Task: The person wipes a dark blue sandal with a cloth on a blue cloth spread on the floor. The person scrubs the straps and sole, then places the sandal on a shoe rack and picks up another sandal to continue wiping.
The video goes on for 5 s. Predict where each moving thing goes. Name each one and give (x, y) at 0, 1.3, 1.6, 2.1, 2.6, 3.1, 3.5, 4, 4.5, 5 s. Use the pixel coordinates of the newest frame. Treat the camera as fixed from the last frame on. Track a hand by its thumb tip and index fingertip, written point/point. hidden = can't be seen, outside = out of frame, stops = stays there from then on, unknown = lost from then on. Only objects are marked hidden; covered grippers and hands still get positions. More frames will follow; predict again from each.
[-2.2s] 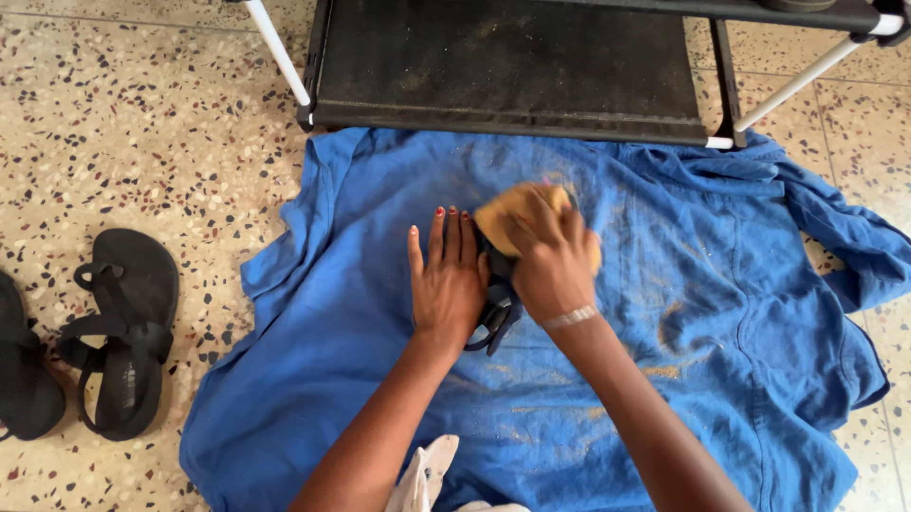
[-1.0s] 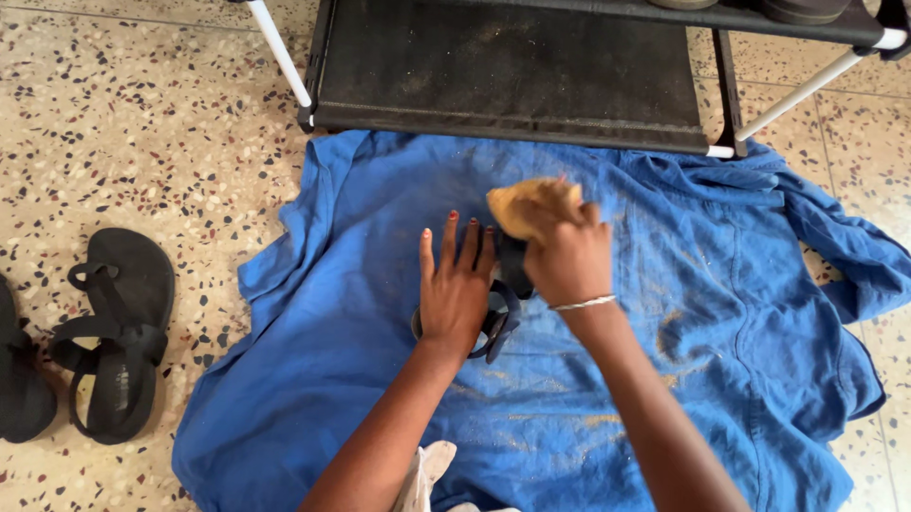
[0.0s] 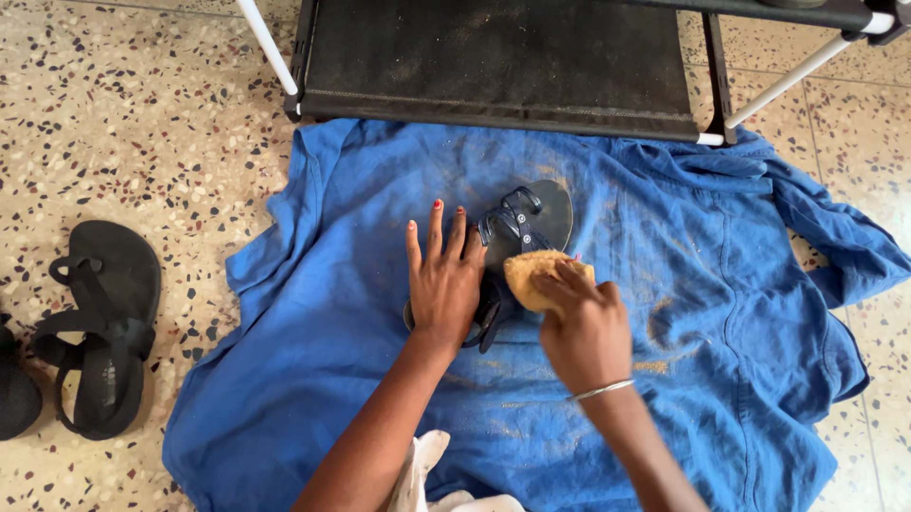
dark blue sandal: (494, 256) (505, 263) (533, 263) (522, 280) (521, 278) (524, 265) (526, 264) (516, 277) stops
yellow wiping cloth: (542, 279) (591, 263) (631, 280) (583, 278) (592, 254) (577, 282) (612, 221) (606, 270) (548, 298) (559, 278)
left hand: (482, 253)/(472, 233) (506, 269)/(476, 246) (526, 254)/(518, 237) (510, 269)/(521, 241) (512, 262)/(515, 237) (517, 254)/(515, 224) (519, 254)/(513, 222) (505, 251)/(503, 236) (502, 261)/(501, 225) (504, 260)/(501, 228)
right hand: (559, 313)/(537, 277) (593, 299)/(581, 260) (654, 304)/(645, 261) (582, 318)/(557, 279) (600, 305)/(577, 264) (577, 327)/(565, 275) (610, 286)/(594, 226) (617, 320)/(597, 273) (557, 348)/(534, 297) (571, 322)/(545, 277)

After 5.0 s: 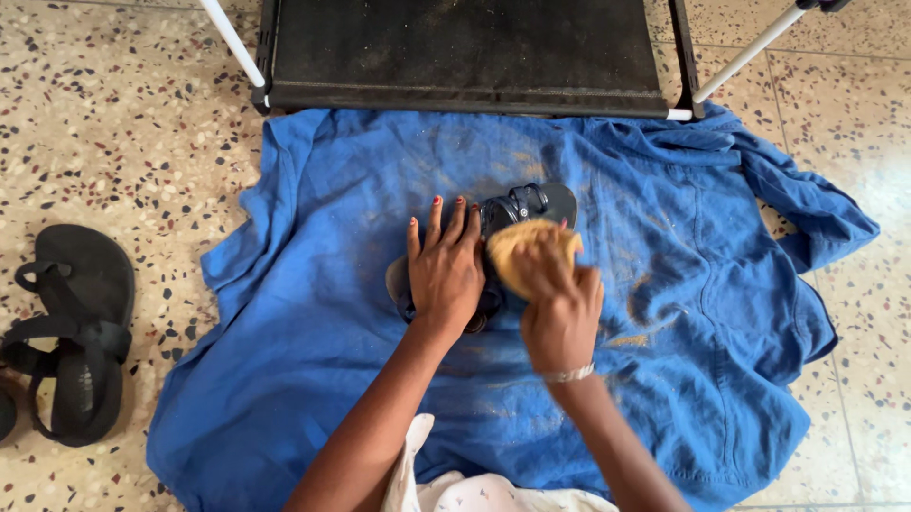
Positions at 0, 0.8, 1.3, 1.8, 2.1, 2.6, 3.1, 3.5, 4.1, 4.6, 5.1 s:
dark blue sandal: (485, 252) (486, 254) (491, 255) (495, 254) (512, 246) (503, 227) (511, 230) (513, 219) (516, 223) (506, 242) (515, 239)
yellow wiping cloth: (530, 253) (532, 249) (555, 207) (581, 276) (592, 250) (527, 252) (519, 263) (519, 241) (525, 252) (534, 277) (554, 261)
left hand: (477, 239)/(473, 208) (479, 237)/(472, 208) (480, 239)/(474, 209) (491, 245)/(472, 232) (492, 236)/(477, 239) (485, 210)/(477, 185) (486, 206)/(480, 183) (481, 202)/(480, 182) (486, 207)/(482, 179) (486, 219)/(484, 179) (527, 291)/(508, 233)
right hand: (543, 295)/(517, 253) (543, 297)/(517, 260) (572, 239)/(547, 202) (593, 318)/(574, 269) (605, 295)/(585, 240) (496, 284)/(496, 247) (488, 281)/(499, 249) (491, 269)/(495, 228) (497, 274)/(498, 231) (538, 295)/(525, 271) (550, 294)/(537, 268)

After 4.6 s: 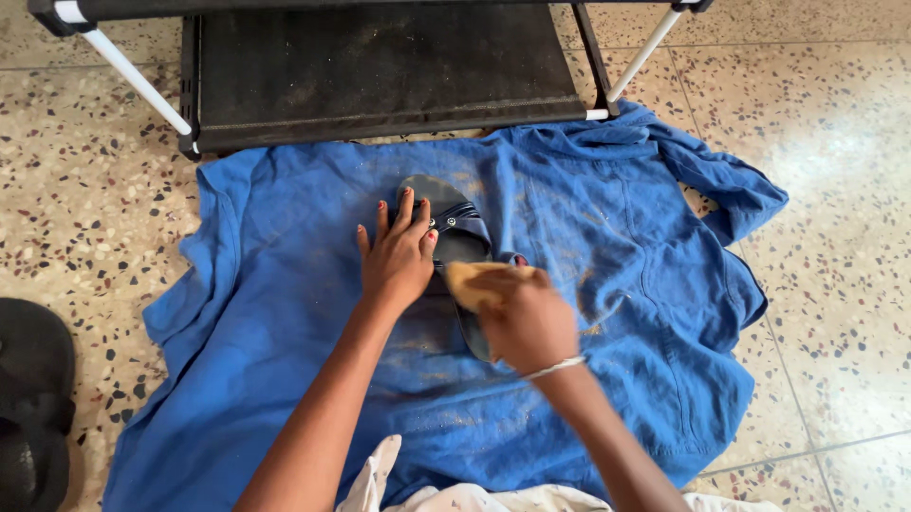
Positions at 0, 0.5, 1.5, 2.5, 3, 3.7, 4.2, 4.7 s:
yellow wiping cloth: (487, 287) (503, 268) (510, 280) (532, 260) (534, 252) (561, 273) (507, 252) (534, 277)
left hand: (435, 237)/(427, 198) (485, 301)/(456, 247) (494, 325)/(478, 260) (492, 317)/(490, 254) (496, 314)/(486, 251) (519, 298)/(495, 263) (489, 296)/(490, 270) (491, 279)/(480, 272)
right hand: (493, 304)/(477, 283) (505, 301)/(488, 278) (507, 313)/(497, 290) (524, 290)/(515, 257) (528, 275)/(515, 250) (565, 303)/(549, 265) (508, 282)/(487, 252) (543, 286)/(528, 263)

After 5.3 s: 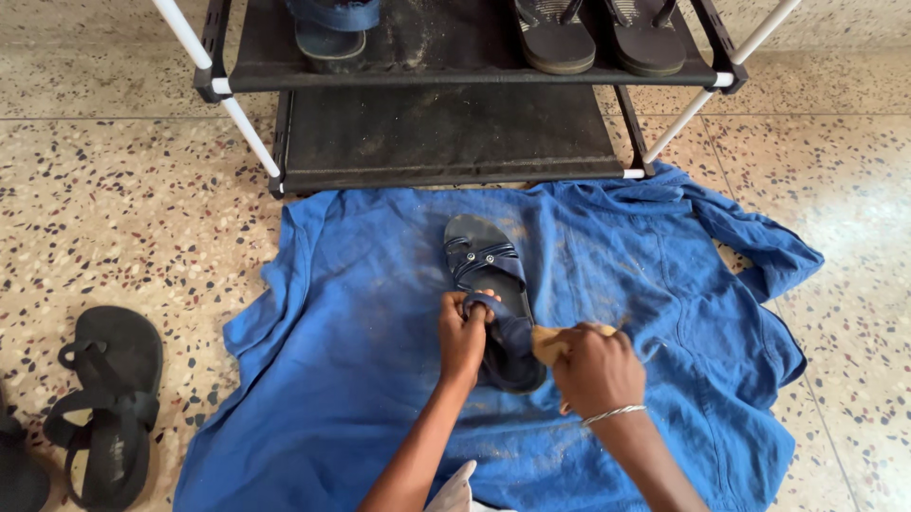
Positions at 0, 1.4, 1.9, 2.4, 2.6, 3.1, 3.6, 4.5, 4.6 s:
yellow wiping cloth: (561, 344) (563, 350) (571, 353) (548, 298) (513, 290) (508, 306) (514, 306) (516, 306) (522, 323)
left hand: (483, 301)/(476, 296) (517, 327)/(513, 310) (541, 311)/(521, 301) (513, 334)/(493, 324) (494, 317)/(480, 309) (476, 308)/(465, 304) (470, 300)/(472, 311) (475, 304)/(474, 320) (475, 302)/(473, 320)
right hand: (564, 356)/(547, 341) (577, 373)/(560, 354) (587, 374)/(568, 353) (549, 345)/(542, 306) (505, 323)/(493, 298) (507, 343)/(494, 322) (516, 349)/(497, 326) (510, 344)/(498, 324) (524, 354)/(505, 328)

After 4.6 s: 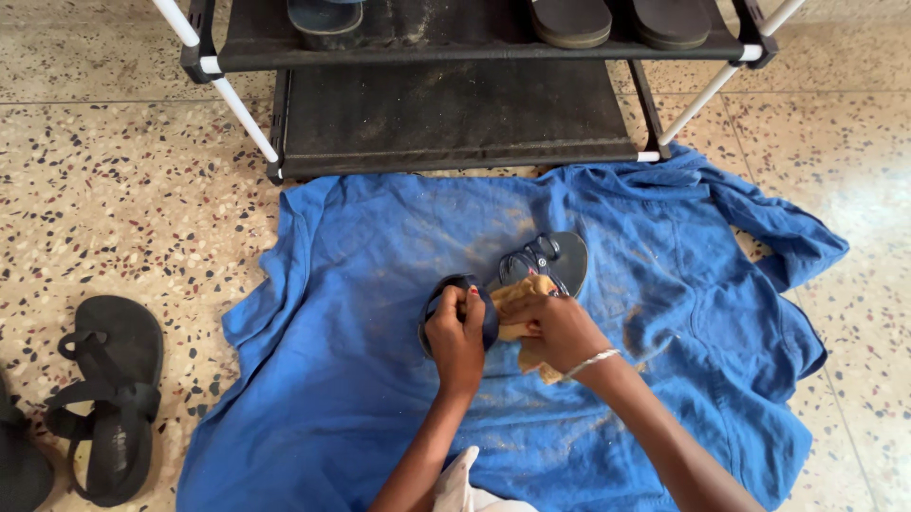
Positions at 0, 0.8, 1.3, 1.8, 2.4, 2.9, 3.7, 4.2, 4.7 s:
dark blue sandal: (498, 289) (507, 301) (507, 306) (505, 304) (513, 302) (511, 302) (506, 303) (506, 305) (489, 288)
yellow wiping cloth: (524, 309) (561, 281) (556, 293) (565, 239) (595, 306) (575, 327) (575, 287) (559, 346) (587, 293)
left hand: (475, 287)/(473, 306) (477, 244)/(537, 261) (466, 228)/(539, 252) (477, 237)/(544, 264) (473, 236)/(541, 251) (472, 241)/(541, 253) (475, 240)/(533, 253) (533, 253)/(539, 268) (541, 266)/(534, 279)
right hand: (527, 340)/(506, 314) (553, 321)/(539, 281) (549, 334)/(533, 294) (556, 262)/(538, 227) (586, 354)/(574, 305) (578, 369)/(555, 320) (567, 326)/(555, 282) (560, 367)/(550, 340) (580, 332)/(561, 288)

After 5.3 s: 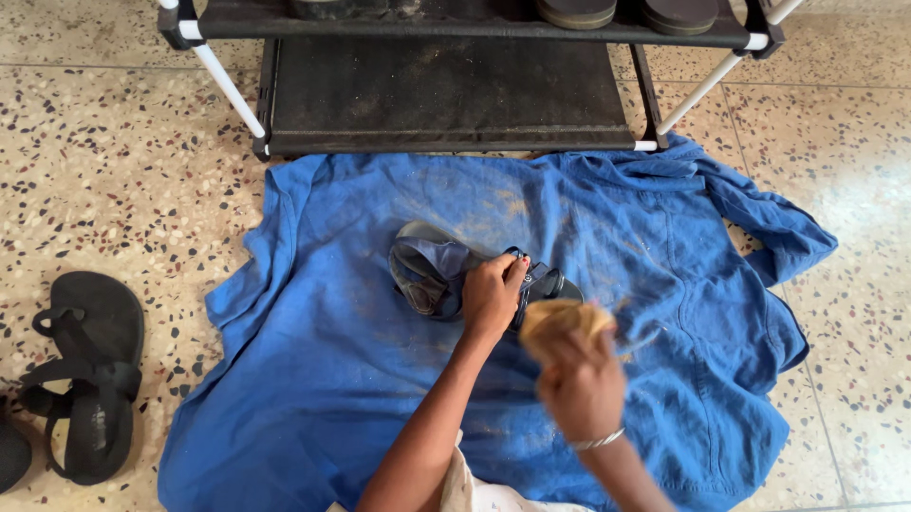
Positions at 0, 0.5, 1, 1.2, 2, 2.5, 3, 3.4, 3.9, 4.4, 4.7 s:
dark blue sandal: (475, 279) (473, 285) (472, 285) (473, 284) (475, 289) (473, 290) (476, 293) (475, 291) (471, 290) (470, 296) (471, 298)
yellow wiping cloth: (561, 329) (556, 324) (580, 303) (552, 342) (584, 308) (579, 308) (595, 278) (547, 331) (553, 312) (555, 301) (560, 288)
left hand: (526, 257)/(521, 278) (525, 259)/(525, 277) (523, 256)/(522, 274) (522, 256)/(520, 278) (520, 253)/(517, 276) (519, 257)/(517, 274) (520, 256)/(515, 278) (518, 255)/(513, 276) (509, 252)/(510, 270) stops
right hand: (556, 363)/(541, 335) (553, 356)/(539, 331) (563, 339)/(555, 316) (549, 365)/(531, 337) (560, 341)/(554, 309) (556, 340)/(548, 308) (569, 302)/(562, 262) (537, 351)/(554, 300) (537, 345)/(526, 301) (542, 327)/(521, 296) (541, 320)/(525, 282)

